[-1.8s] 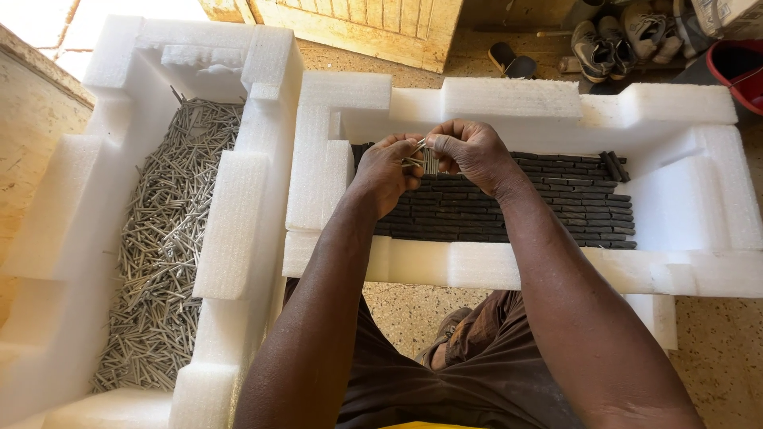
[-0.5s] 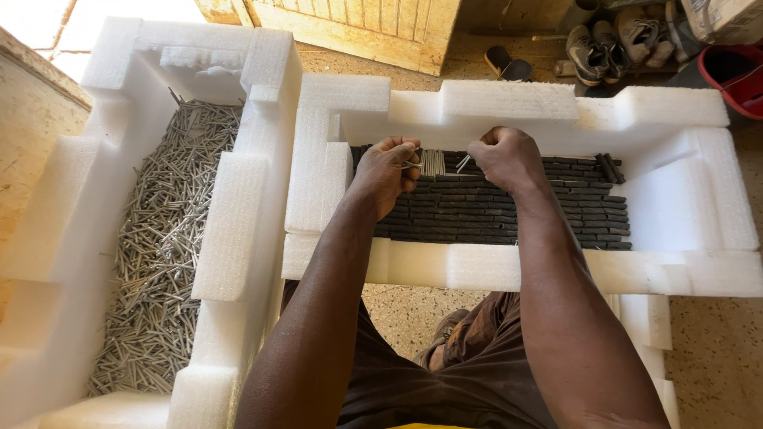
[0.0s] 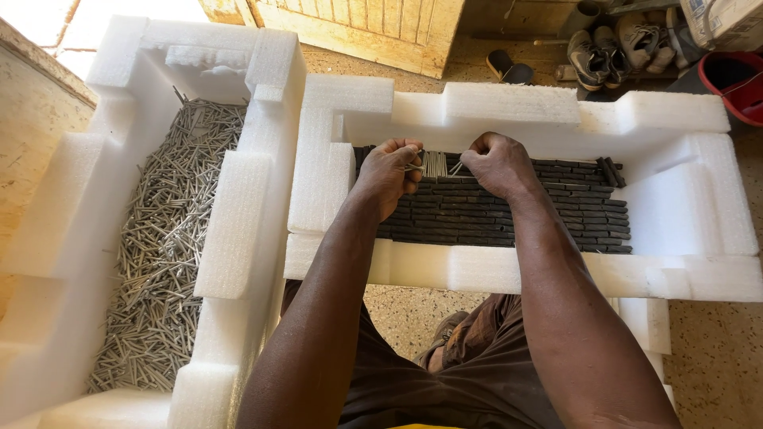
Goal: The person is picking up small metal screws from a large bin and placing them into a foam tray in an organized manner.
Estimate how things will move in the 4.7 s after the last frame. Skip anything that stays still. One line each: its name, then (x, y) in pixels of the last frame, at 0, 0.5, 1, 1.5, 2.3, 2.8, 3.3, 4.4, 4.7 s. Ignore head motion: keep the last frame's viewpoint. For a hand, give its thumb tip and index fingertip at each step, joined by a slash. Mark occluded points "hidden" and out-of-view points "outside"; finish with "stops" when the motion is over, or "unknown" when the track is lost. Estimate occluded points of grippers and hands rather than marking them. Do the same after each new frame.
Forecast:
right hand: (471, 157)/(470, 157) (474, 159)/(470, 160) (470, 161)/(468, 163) (463, 159)/(459, 157) (450, 163)/(458, 162) (454, 168)/(456, 162) (448, 167)/(460, 163) stops

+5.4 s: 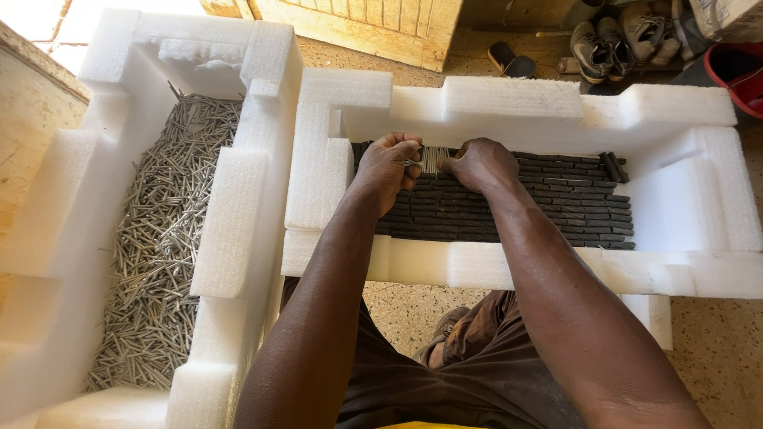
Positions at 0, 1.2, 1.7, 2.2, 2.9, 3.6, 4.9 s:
thin silver screw: hidden hidden hidden hidden hidden (420, 150) (469, 147)
right hand: (445, 165)/(460, 162) (430, 156)/(453, 170) (430, 156)/(450, 163) (432, 154)/(454, 161) (440, 144)/(439, 150) (428, 156)/(429, 150) (466, 155)/(476, 158)

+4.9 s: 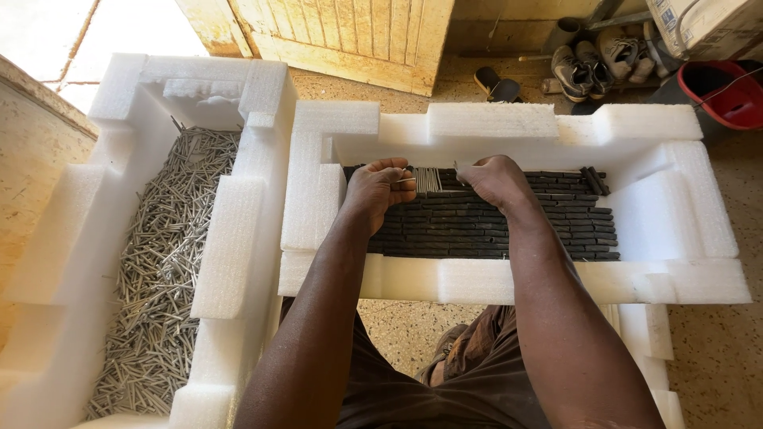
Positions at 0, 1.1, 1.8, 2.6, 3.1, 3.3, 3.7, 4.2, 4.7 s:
thin silver screw: (455, 168) (444, 181) (441, 181) hidden hidden hidden hidden hidden hidden
right hand: (452, 175)/(463, 178) (454, 173)/(457, 185) (445, 177)/(459, 181) (442, 182)/(455, 185) (440, 175)/(456, 185) (440, 180)/(458, 186) (442, 177)/(457, 185) (435, 167)/(459, 181) (439, 169)/(462, 180)

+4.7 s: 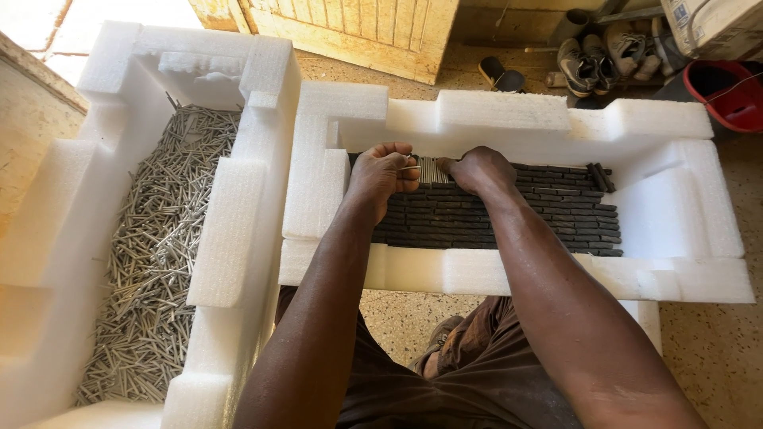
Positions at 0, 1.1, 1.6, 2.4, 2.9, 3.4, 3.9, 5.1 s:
thin silver screw: hidden hidden (412, 169) (446, 161) (455, 170) (454, 171) (449, 170) hidden
right hand: (442, 155)/(466, 168) (454, 158)/(461, 164) (429, 168)/(430, 170) (457, 152)/(456, 150) (460, 158)/(465, 152) (459, 161)/(462, 155) (452, 171)/(456, 164) (433, 169)/(429, 161)

